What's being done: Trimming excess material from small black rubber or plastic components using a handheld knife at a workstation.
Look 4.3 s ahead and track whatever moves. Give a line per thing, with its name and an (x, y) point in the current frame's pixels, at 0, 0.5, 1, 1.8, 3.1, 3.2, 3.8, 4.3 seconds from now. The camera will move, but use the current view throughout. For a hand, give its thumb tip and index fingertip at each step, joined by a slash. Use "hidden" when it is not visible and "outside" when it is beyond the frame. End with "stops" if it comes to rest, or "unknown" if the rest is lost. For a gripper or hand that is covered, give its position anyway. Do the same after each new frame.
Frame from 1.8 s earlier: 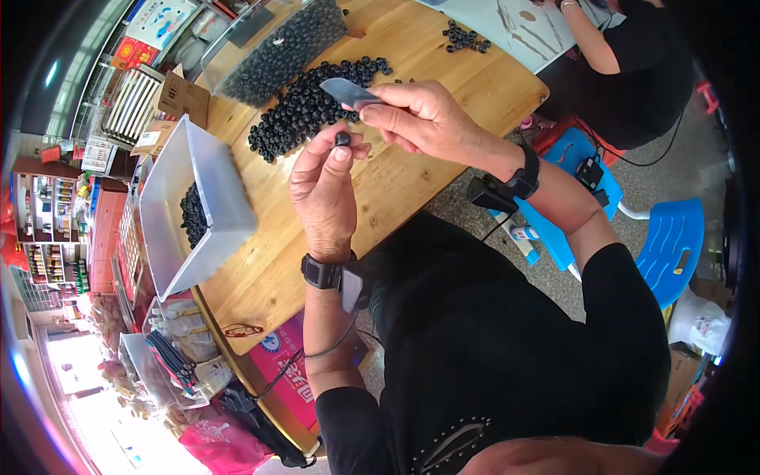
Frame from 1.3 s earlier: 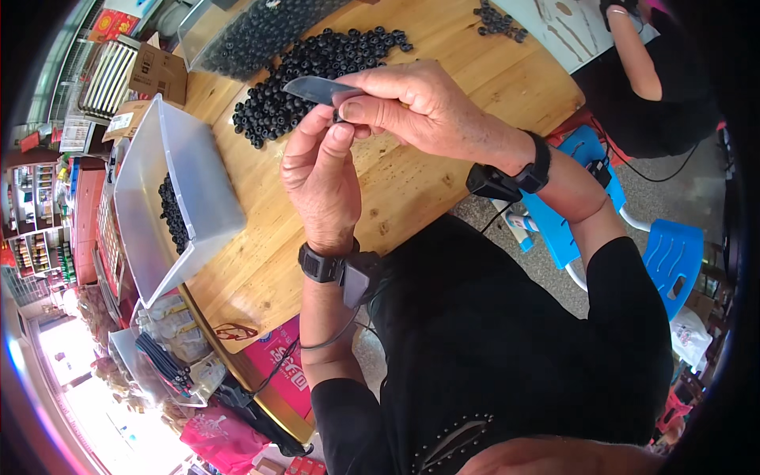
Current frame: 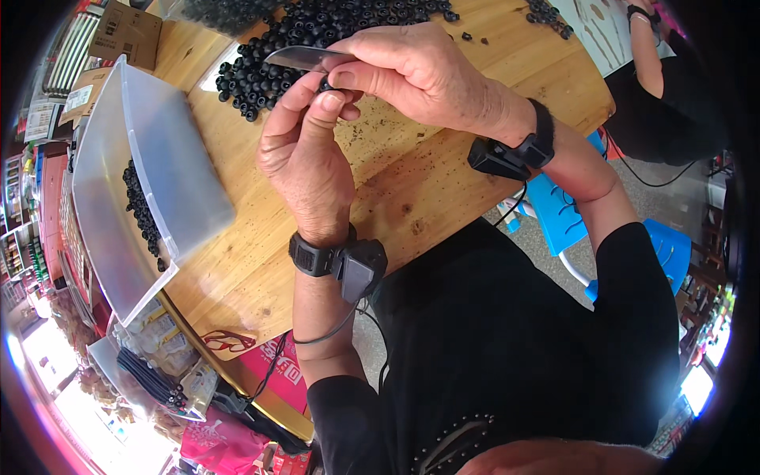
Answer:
yellow-handled knife: (341, 61) (337, 57) (359, 39) (423, 22) (401, 1) outside (364, 26) (358, 38)
small black plastic component: (327, 84) (316, 79) (330, 81) (125, 135) hidden hidden hidden hidden
left hand: (324, 95)/(319, 68) (310, 98)/(311, 67) (322, 98)/(325, 57) (141, 135)/(109, 129) (362, 78)/(353, 55) (356, 77)/(347, 52) (342, 74)/(327, 45) (339, 75)/(329, 46)
right hand: (337, 87)/(320, 61) (334, 76)/(311, 69) (351, 56)/(342, 68) outside/(376, 4) outside outside/(362, 3) (354, 31)/(360, 40) (351, 51)/(354, 50)

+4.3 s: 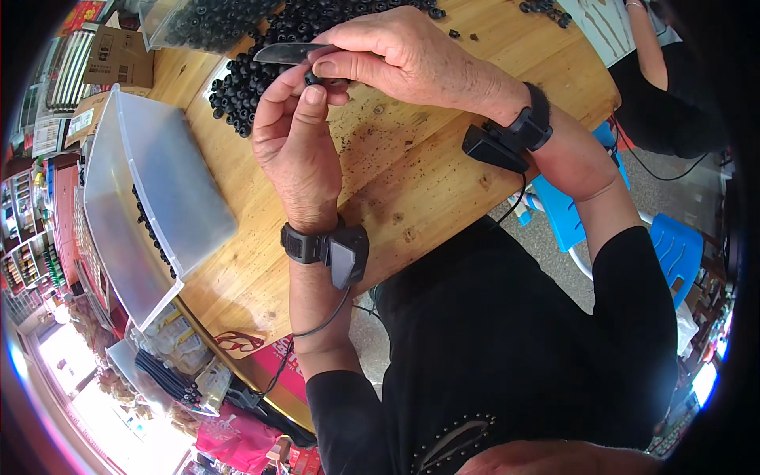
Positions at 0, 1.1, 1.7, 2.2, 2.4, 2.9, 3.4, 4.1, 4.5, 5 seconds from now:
yellow-handled knife: (329, 53) (330, 50) (328, 68) (332, 38) (327, 59) (331, 43) (325, 62) (327, 42) (326, 43) (324, 73)
small black plastic component: (313, 78) (328, 81) (324, 90) (317, 81) (325, 87) (320, 83) (319, 88) (317, 85) (314, 87) (317, 92)
left hand: (316, 91)/(304, 63) (338, 90)/(324, 63) (331, 92)/(322, 74) (329, 90)/(312, 64) (335, 91)/(323, 66) (328, 99)/(318, 66) (330, 95)/(320, 67) (325, 101)/(319, 62) (322, 103)/(309, 60) (320, 101)/(321, 79)
right hand: (322, 68)/(328, 65) (324, 65)/(326, 63) (322, 80)/(319, 73) (325, 52)/(322, 57) (322, 73)/(315, 60) (321, 55)/(323, 73) (320, 74)/(326, 68) (324, 52)/(331, 82) (327, 56)/(323, 82) (321, 81)/(318, 80)

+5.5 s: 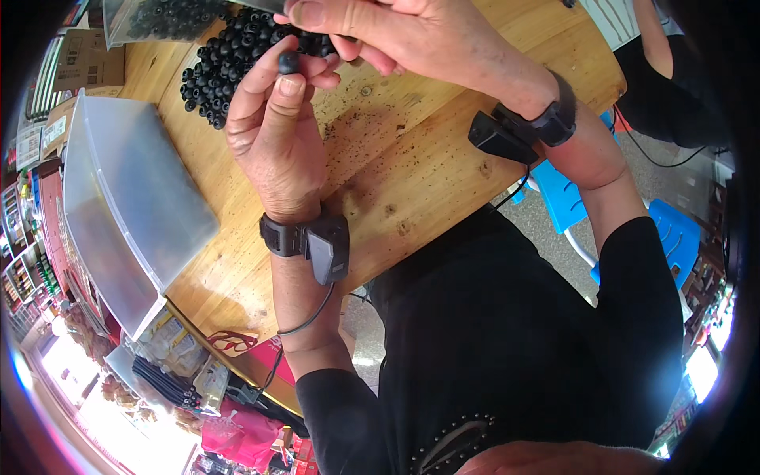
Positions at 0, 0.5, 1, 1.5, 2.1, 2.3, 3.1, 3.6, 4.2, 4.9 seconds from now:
yellow-handled knife: (297, 6) (302, 12) outside outside outside outside (293, 49) (295, 59) (291, 73) (303, 41)
small black plastic component: (289, 63) (300, 71) (268, 68) hidden hidden hidden hidden hidden hidden hidden
small black plastic component: hidden hidden hidden hidden hidden (371, 60) (279, 84) (288, 83) (278, 86) (278, 87)
left hand: (292, 78)/(286, 41) (300, 91)/(297, 45) (272, 87)/(251, 57) (79, 227)/(63, 218) (373, 64)/(373, 48) (366, 68)/(370, 50) (287, 98)/(262, 71) (285, 100)/(270, 77) (279, 101)/(264, 80) (285, 106)/(257, 70)
right hand: (302, 16)/(319, 32) (299, 23)/(315, 44) outside unknown

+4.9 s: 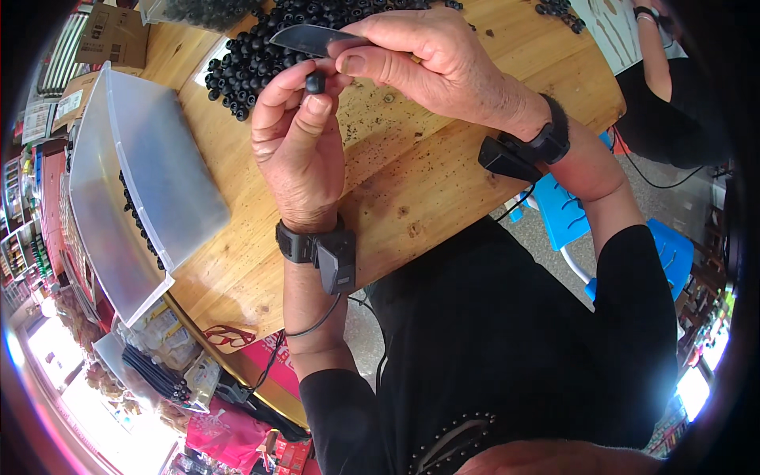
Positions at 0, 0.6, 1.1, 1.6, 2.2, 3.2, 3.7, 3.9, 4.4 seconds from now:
yellow-handled knife: (344, 44) (381, 5) (401, 9) outside (358, 25) (358, 30) (356, 34) (355, 37) (351, 44)
small black plastic component: (315, 83) (207, 118) hidden hidden hidden hidden hidden hidden hidden
left hand: (319, 102)/(297, 65) (216, 132)/(178, 112) (209, 115)/(208, 99) (342, 77)/(337, 60) (346, 76)/(326, 45) (333, 80)/(334, 44) (350, 87)/(334, 48) (343, 87)/(331, 48) (343, 83)/(328, 52)
right hand: (347, 69)/(327, 46) (363, 3)/(351, 11) outside/(351, 4) (359, 7)/(356, 10) (354, 38)/(365, 40) (356, 48)/(346, 41) (356, 50)/(347, 38) (357, 51)/(347, 38) (351, 63)/(338, 47)

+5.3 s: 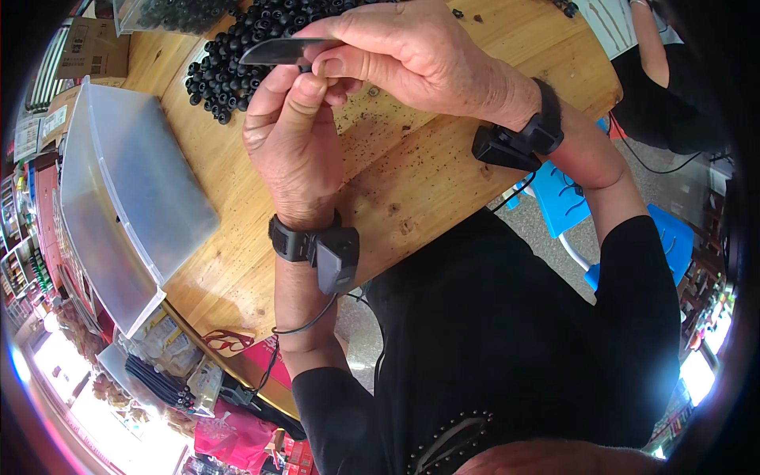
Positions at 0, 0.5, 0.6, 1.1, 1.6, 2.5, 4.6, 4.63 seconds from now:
yellow-handled knife: (323, 51) (331, 30) (331, 30) (323, 59) (333, 25) (337, 7) (306, 42) (305, 42)
small black plastic component: (305, 68) (313, 68) (318, 69) (289, 68) (288, 71) hidden hidden hidden
left hand: (310, 82)/(301, 53) (314, 89)/(310, 41) (318, 89)/(313, 42) (288, 81)/(283, 46) (293, 90)/(284, 40) (142, 156)/(125, 151) (289, 72)/(266, 45) (287, 72)/(266, 47)
right hand: (327, 69)/(304, 32) (330, 47)/(306, 20) (329, 50)/(308, 19) (328, 73)/(304, 47) (329, 46)/(315, 45) (328, 25)/(333, 31) (285, 52)/(296, 74) (283, 54)/(296, 77)

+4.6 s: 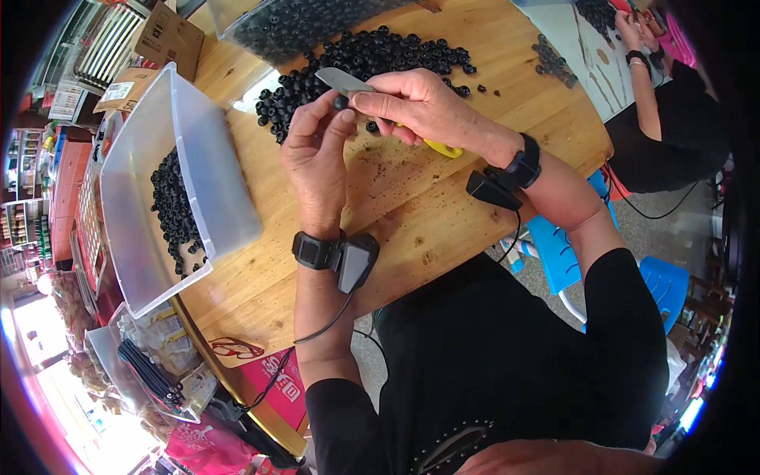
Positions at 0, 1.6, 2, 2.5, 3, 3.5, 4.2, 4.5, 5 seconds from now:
yellow-handled knife: (373, 96) (364, 108) (372, 81) (365, 95) (372, 81) (367, 87) (386, 74) (383, 71) (383, 68)
small black plastic component: (341, 102) (350, 121) (355, 112) (357, 116) (353, 112) (352, 113) hidden hidden hidden
left hand: (351, 116)/(338, 93) (363, 127)/(356, 111) (367, 125)/(358, 95) (360, 122)/(356, 109) (363, 126)/(351, 98) (363, 127)/(349, 96) (154, 170)/(135, 162) (336, 126)/(333, 119) (379, 124)/(373, 110)
right hand: (357, 101)/(360, 122) (360, 127)/(371, 118) (366, 92)/(378, 102) (361, 113)/(380, 109) (368, 91)/(384, 122) (365, 100)/(380, 121) (368, 57)/(374, 88) (371, 62)/(380, 91) (365, 71)/(371, 95)

